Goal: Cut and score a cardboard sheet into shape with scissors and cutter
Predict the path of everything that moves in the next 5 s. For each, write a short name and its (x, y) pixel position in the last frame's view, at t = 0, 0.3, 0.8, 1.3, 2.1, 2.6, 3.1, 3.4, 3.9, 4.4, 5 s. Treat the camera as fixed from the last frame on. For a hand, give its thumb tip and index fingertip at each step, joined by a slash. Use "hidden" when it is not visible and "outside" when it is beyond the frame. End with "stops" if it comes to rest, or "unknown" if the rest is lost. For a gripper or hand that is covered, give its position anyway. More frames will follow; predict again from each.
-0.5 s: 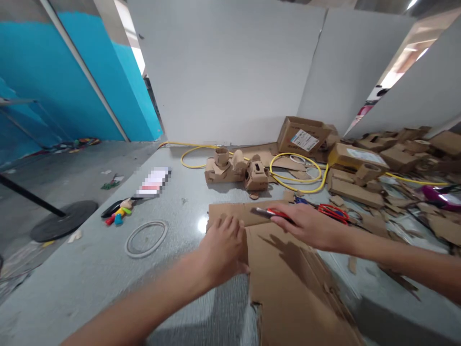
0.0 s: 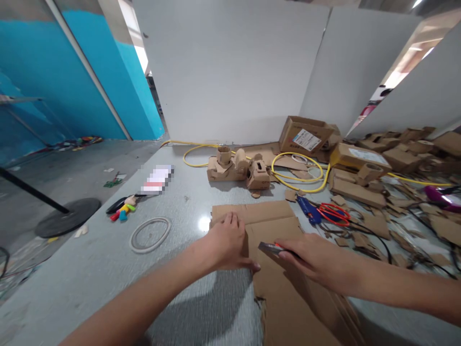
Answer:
orange and black utility knife: (282, 252) (280, 251) (274, 252) (273, 254) (276, 259) (279, 258) (277, 258) (278, 258) (278, 256) (283, 253) (284, 249)
left hand: (262, 273)/(243, 224) (261, 273)/(242, 224) (263, 276)/(246, 222) (265, 280)/(246, 221) stops
right hand: (282, 253)/(280, 260) (281, 253)/(278, 260) (284, 268)/(284, 266) (292, 281)/(288, 276) (290, 268)/(277, 261) (288, 263)/(276, 255) (298, 260)/(275, 253) (306, 261)/(275, 254) (305, 258)/(276, 254) (303, 250)/(280, 250) (299, 245)/(281, 246)

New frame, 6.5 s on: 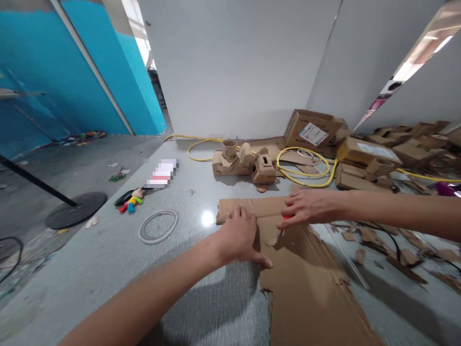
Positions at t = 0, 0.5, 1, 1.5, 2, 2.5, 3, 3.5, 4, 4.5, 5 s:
brown cardboard sheet: (291, 268) (291, 268) (291, 269) (282, 273) (268, 272) (265, 268) (255, 259) (254, 257) (254, 260) (275, 257) (278, 251)
orange and black utility knife: (287, 218) (287, 217) (279, 208) (280, 210) (306, 209) (337, 202) (339, 216) (355, 206) (339, 231) (309, 238) (321, 228)
left hand: (277, 269)/(254, 220) (276, 267)/(254, 220) (276, 266)/(255, 218) (258, 263)/(256, 209) (247, 242)/(250, 223) (315, 338)/(296, 264) (291, 322)/(292, 266) (268, 337)/(285, 273) (241, 339)/(283, 296) (264, 330)/(303, 294) (281, 218)/(285, 205)
right hand: (292, 218)/(279, 227) (294, 219)/(280, 227) (282, 214)/(275, 223) (284, 215)/(272, 224) (312, 207)/(293, 208) (331, 215)/(331, 207) (342, 221)/(341, 218) (351, 210)/(352, 210) (338, 236)/(329, 234) (312, 242)/(308, 240) (323, 234)/(316, 229)

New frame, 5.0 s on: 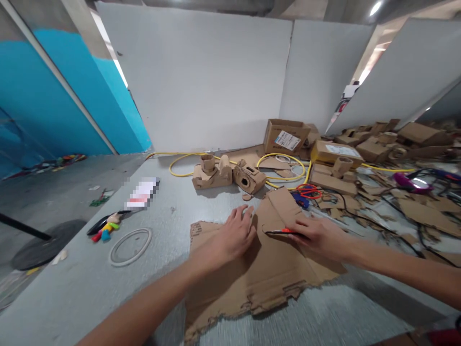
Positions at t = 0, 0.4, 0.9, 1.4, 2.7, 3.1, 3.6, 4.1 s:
orange and black utility knife: (290, 232) (287, 228) (286, 228) (285, 224) stops
left hand: (253, 228)/(256, 214) (259, 231)/(260, 219) stops
right hand: (290, 238)/(287, 233) (289, 233)/(284, 230) (289, 231)/(285, 230) (289, 226)/(285, 223) (295, 226)/(292, 222) stops

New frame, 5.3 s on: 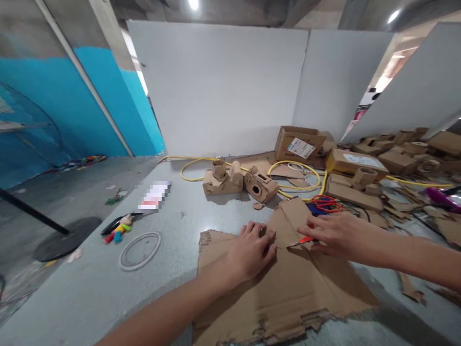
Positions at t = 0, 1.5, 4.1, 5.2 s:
brown cardboard sheet: (268, 282) (257, 296) (248, 294) (253, 307)
orange and black utility knife: (307, 239) (303, 244) (295, 258) (289, 254)
left hand: (274, 248)/(276, 235) (264, 247)/(267, 245) (257, 243)/(252, 236) (238, 243)/(242, 239)
right hand: (311, 242)/(303, 235) (307, 251)/(306, 247) (299, 264)/(290, 261) (291, 259)/(287, 254)

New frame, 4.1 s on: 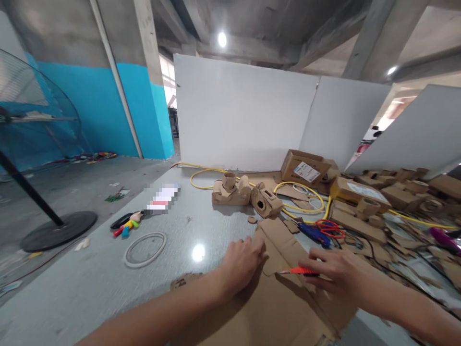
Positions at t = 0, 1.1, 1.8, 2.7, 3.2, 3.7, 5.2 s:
brown cardboard sheet: (252, 306) (256, 319) stops
left hand: (264, 254)/(259, 247) (246, 252)/(249, 249) stops
right hand: (306, 278)/(297, 275) (298, 273)/(294, 269) (299, 277)/(302, 282) (294, 274)/(300, 280) stops

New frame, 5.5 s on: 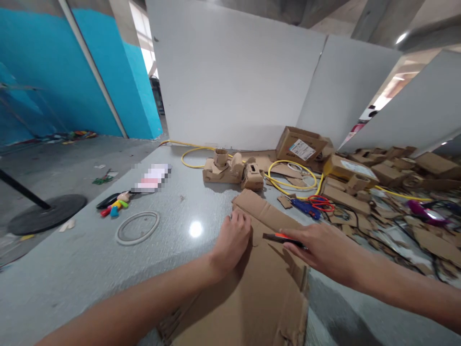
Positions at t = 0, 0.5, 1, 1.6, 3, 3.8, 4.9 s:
left hand: (242, 227)/(244, 222) (242, 227)/(244, 223) (243, 228)/(243, 225) (242, 227)/(244, 225) (244, 228)/(244, 224) (246, 230)/(255, 222) (246, 229)/(256, 219)
right hand: (288, 243)/(281, 240) (293, 234)/(284, 234) (289, 232)/(279, 230) (289, 236)/(285, 234) (285, 246)/(287, 244) (290, 246)/(288, 241) (293, 248)/(290, 245)

